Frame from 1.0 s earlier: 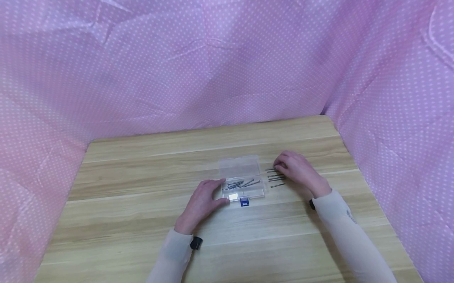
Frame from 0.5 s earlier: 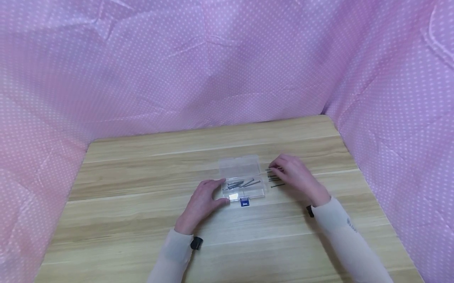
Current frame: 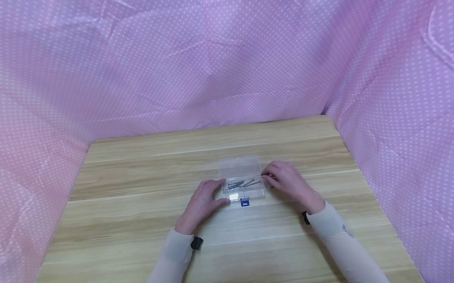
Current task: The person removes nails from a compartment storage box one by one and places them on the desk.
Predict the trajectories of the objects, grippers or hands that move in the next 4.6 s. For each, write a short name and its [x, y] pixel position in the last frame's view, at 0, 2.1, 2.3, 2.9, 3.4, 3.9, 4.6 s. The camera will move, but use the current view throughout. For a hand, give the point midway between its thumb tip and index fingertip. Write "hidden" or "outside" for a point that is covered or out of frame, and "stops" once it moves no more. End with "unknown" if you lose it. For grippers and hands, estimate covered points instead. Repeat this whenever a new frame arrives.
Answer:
right hand: [262, 178] [247, 186] stops

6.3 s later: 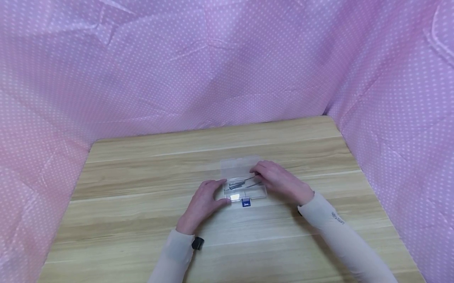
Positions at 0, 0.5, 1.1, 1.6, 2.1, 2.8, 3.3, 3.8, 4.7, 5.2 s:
dark metal nail: [250, 178] [252, 176] [260, 176] [268, 172] [272, 169] stops
right hand: [252, 177] [257, 175] [264, 177] [272, 173] [274, 169] stops

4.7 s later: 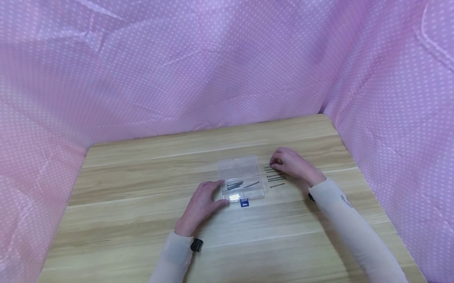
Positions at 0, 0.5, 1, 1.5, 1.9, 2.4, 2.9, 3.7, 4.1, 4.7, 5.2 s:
right hand: [271, 167] [270, 166] [262, 175] [251, 181] [251, 184] [251, 186] [251, 187] [252, 185] [252, 186] [252, 184] [255, 181]

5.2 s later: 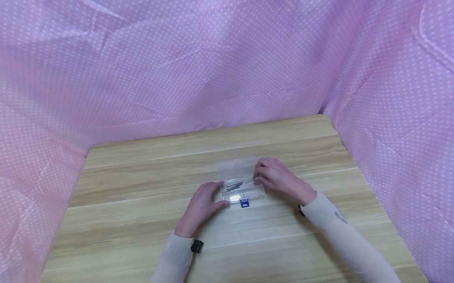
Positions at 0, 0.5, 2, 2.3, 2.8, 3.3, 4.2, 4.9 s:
dark metal nail: [250, 181] [255, 179] [275, 185] [275, 186] [277, 187] stops
right hand: [255, 181] [259, 180] [276, 185] [279, 187] [281, 187] [280, 189] [281, 190] [279, 187]

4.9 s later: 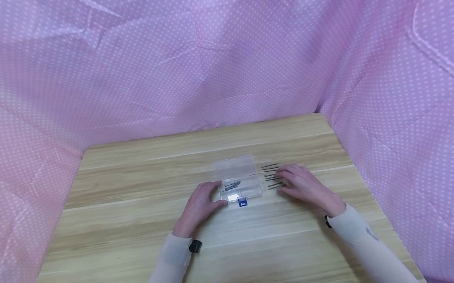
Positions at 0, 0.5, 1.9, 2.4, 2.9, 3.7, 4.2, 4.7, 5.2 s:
right hand: [276, 185] [270, 182] [232, 187] [232, 187] [232, 188] stops

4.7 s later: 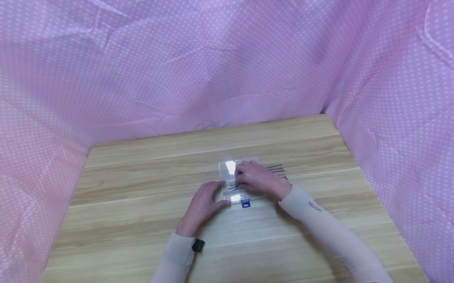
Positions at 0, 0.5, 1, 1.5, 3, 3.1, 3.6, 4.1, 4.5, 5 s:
dark metal nail: hidden hidden [237, 185] [239, 184] [245, 182] [247, 182] [255, 180] [262, 178] [268, 175] [273, 171]
right hand: [236, 189] [237, 190] [237, 188] [239, 186] [251, 184] [252, 183] [258, 182] [264, 180] [269, 176] [273, 173]

